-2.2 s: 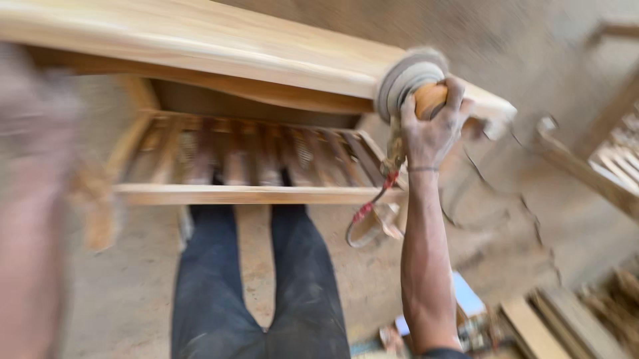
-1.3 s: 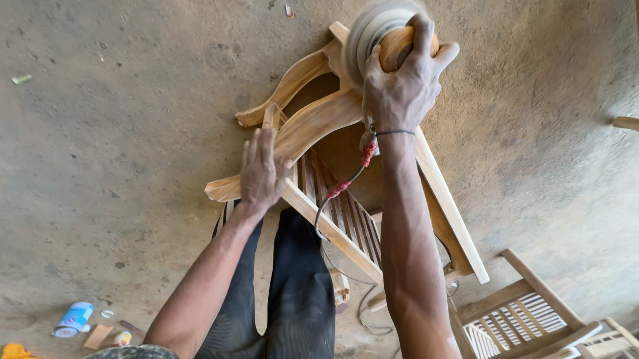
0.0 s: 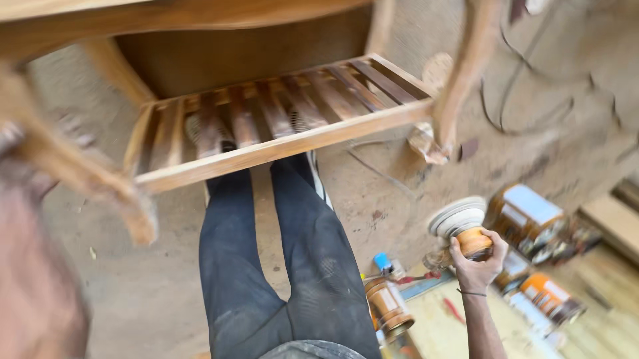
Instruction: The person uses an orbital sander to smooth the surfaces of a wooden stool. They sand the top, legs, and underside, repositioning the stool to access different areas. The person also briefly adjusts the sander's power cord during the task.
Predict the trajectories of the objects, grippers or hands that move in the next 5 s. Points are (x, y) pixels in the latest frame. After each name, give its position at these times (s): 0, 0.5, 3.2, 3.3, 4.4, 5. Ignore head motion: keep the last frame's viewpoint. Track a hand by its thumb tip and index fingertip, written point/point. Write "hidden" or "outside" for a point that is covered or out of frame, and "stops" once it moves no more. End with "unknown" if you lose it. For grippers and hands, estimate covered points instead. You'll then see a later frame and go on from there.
wooden stool with slatted shelf: (265, 80) (277, 90) outside stops
orange orbital sander: (465, 234) (440, 303) hidden hidden outside outside
sander cord with red tape: (409, 278) (381, 265) hidden hidden outside outside
left hand: (44, 115)/(49, 104) (93, 214)/(114, 171) (558, 332)/(628, 316) (526, 307)/(570, 289) outside outside
right hand: (452, 242)/(482, 234) (433, 298)/(457, 291) unknown

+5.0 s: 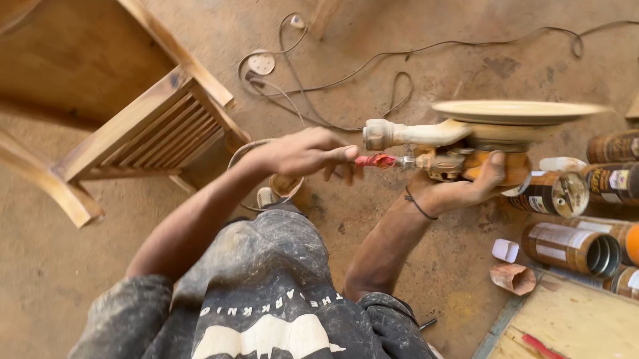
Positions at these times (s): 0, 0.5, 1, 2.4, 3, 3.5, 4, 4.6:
wooden stool with slatted shelf: (115, 105) (115, 105) (115, 105) (115, 105) (115, 105) (61, 53) (85, 71) (64, 62)
orange orbital sander: (489, 148) (482, 136) (512, 131) (474, 78) (230, 77) outside outside outside
sander cord with red tape: (344, 160) (302, 153) (320, 184) (448, 130) (289, 154) (245, 10) outside outside
left hand: (357, 166)/(352, 175) (337, 148)/(349, 135) (312, 193)/(331, 206) (455, 134)/(465, 119) (0, 263)/outside (50, 108)/(20, 127) (29, 130)/(20, 142) (22, 110)/(14, 119)
right hand: (498, 160)/(522, 145) (483, 145)/(520, 148) (526, 158)/(550, 124) (411, 52)/(462, 27) (237, 89)/(221, 57) outside outside outside

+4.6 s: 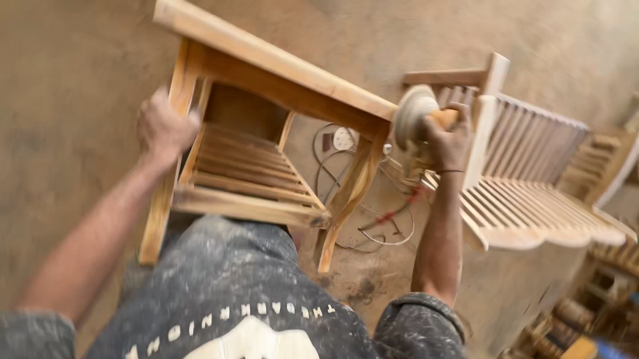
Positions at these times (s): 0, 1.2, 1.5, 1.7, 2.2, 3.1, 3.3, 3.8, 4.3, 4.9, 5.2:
wooden stool with slatted shelf: (265, 140) (266, 123) (265, 126) (261, 125) (273, 135) (263, 133) (259, 130) (269, 138) (270, 135) (273, 131) (268, 130)
orange orbital sander: (424, 122) (284, 27) (393, 96) (329, 50) (241, 19) (248, 9) outside (373, 101) (417, 121) (390, 99) (355, 71)
sander cord with red tape: (385, 217) (316, 179) (362, 206) (341, 189) (304, 174) (312, 171) (288, 152) (352, 216) (379, 229) (369, 218) (360, 204)
left hand: (192, 107)/(177, 100) (218, 109)/(207, 100) (217, 111)/(201, 94) (216, 113)/(207, 105) (218, 115)/(205, 100) (219, 111)/(207, 102) (220, 106)/(210, 97) (199, 118)/(191, 112) (191, 116)/(187, 115) (210, 116)/(200, 108) (218, 115)/(206, 107)
right hand: (427, 121)/(442, 112) (276, 27)/outside (389, 87)/(411, 75) (325, 48)/(347, 26) (238, 23)/outside (243, 8)/outside outside (369, 98)/(390, 86) (417, 117)/(439, 107) (390, 90)/(412, 77) (355, 62)/(379, 43)

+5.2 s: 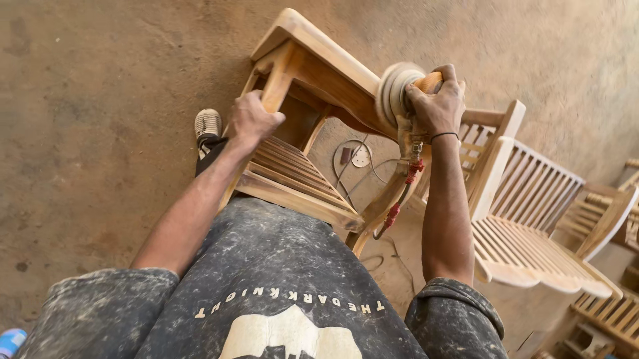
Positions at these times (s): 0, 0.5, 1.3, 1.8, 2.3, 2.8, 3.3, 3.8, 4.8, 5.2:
wooden stool with slatted shelf: (315, 135) (316, 141) (313, 140) (313, 137) (309, 141) (311, 138) (310, 149) (291, 144) (268, 143) (278, 150)
orange orbital sander: (407, 96) (301, 20) (429, 130) (344, 40) (379, 97) (402, 110) (293, 37) (427, 136) (431, 155) (435, 138)
sander cord with red tape: (391, 214) (355, 169) (385, 230) (368, 182) (370, 216) (378, 218) (410, 206) (393, 231) (404, 235) (410, 205)
left hand: (276, 114)/(265, 105) (283, 113)/(273, 106) (260, 115)/(252, 111) (276, 113)/(267, 105) (260, 115)/(252, 109) (266, 116)/(257, 108) (266, 122)/(258, 108) (220, 116)/(213, 115) (194, 111)/(185, 112) (209, 122)/(199, 118)
right hand: (409, 88)/(433, 75) (296, 20)/outside (435, 127)/(454, 119) (350, 32)/outside (376, 99)/(400, 77) (402, 105)/(426, 97) (302, 32)/(317, 22) (433, 136)/(443, 135) (430, 149)/(449, 146) (436, 140)/(448, 126)

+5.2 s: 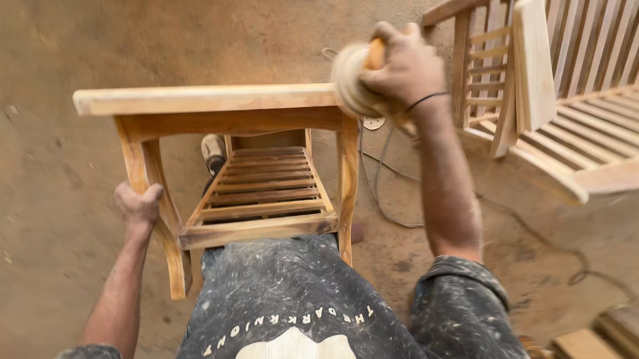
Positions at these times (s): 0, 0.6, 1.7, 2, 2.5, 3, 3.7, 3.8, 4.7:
wooden stool with slatted shelf: (245, 170) (249, 167) (251, 154) (255, 151) (261, 158) (246, 148) (242, 139) (234, 133) (229, 140)
orange orbital sander: (367, 75) (395, 69) (338, 48) (370, 45) (404, 61) (242, 47) (143, 28) (157, 25) (102, 60)
sander cord with red tape: (379, 170) (430, 161) (491, 32) outside (437, 168) (330, 14) (251, 150) (252, 146) (203, 16)
left hand: (158, 184)/(152, 183) (163, 191)/(159, 193) (179, 178)/(177, 182) (178, 176)/(176, 178) (175, 182)/(173, 184) (186, 171)/(179, 161) (198, 164)/(192, 156) (199, 161)/(195, 154) (199, 147)/(198, 153)
right hand: (367, 77)/(377, 49) (390, 58)/(390, 38) (322, 48)/(321, 43) (361, 43)/(353, 31) (394, 64)/(409, 41) (244, 52)/(237, 20) (119, 16)/(121, 5) (136, 21)/(140, 17) (65, 51)/(59, 43)

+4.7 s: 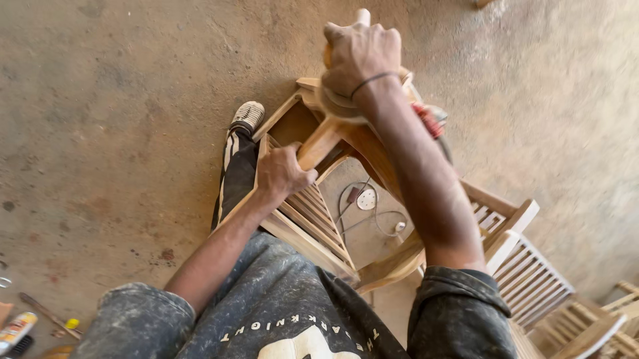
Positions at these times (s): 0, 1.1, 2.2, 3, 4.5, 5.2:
orange orbital sander: (344, 80) (353, 62) (393, 83) (396, 77) (404, 118) (417, 150)
sander cord with red tape: (442, 148) (491, 108) (440, 206) (458, 231) (393, 216) (401, 227)
left hand: (312, 165)/(298, 160) (324, 157)/(310, 162) (324, 155)/(306, 160) (316, 170)/(305, 159) (303, 172)/(295, 155) (296, 171)/(289, 162)
right hand: (336, 55)/(332, 40) (343, 48)/(335, 35) (384, 88)/(397, 65) (393, 65)/(385, 54) (395, 107)/(391, 101) (414, 149)/(431, 130)

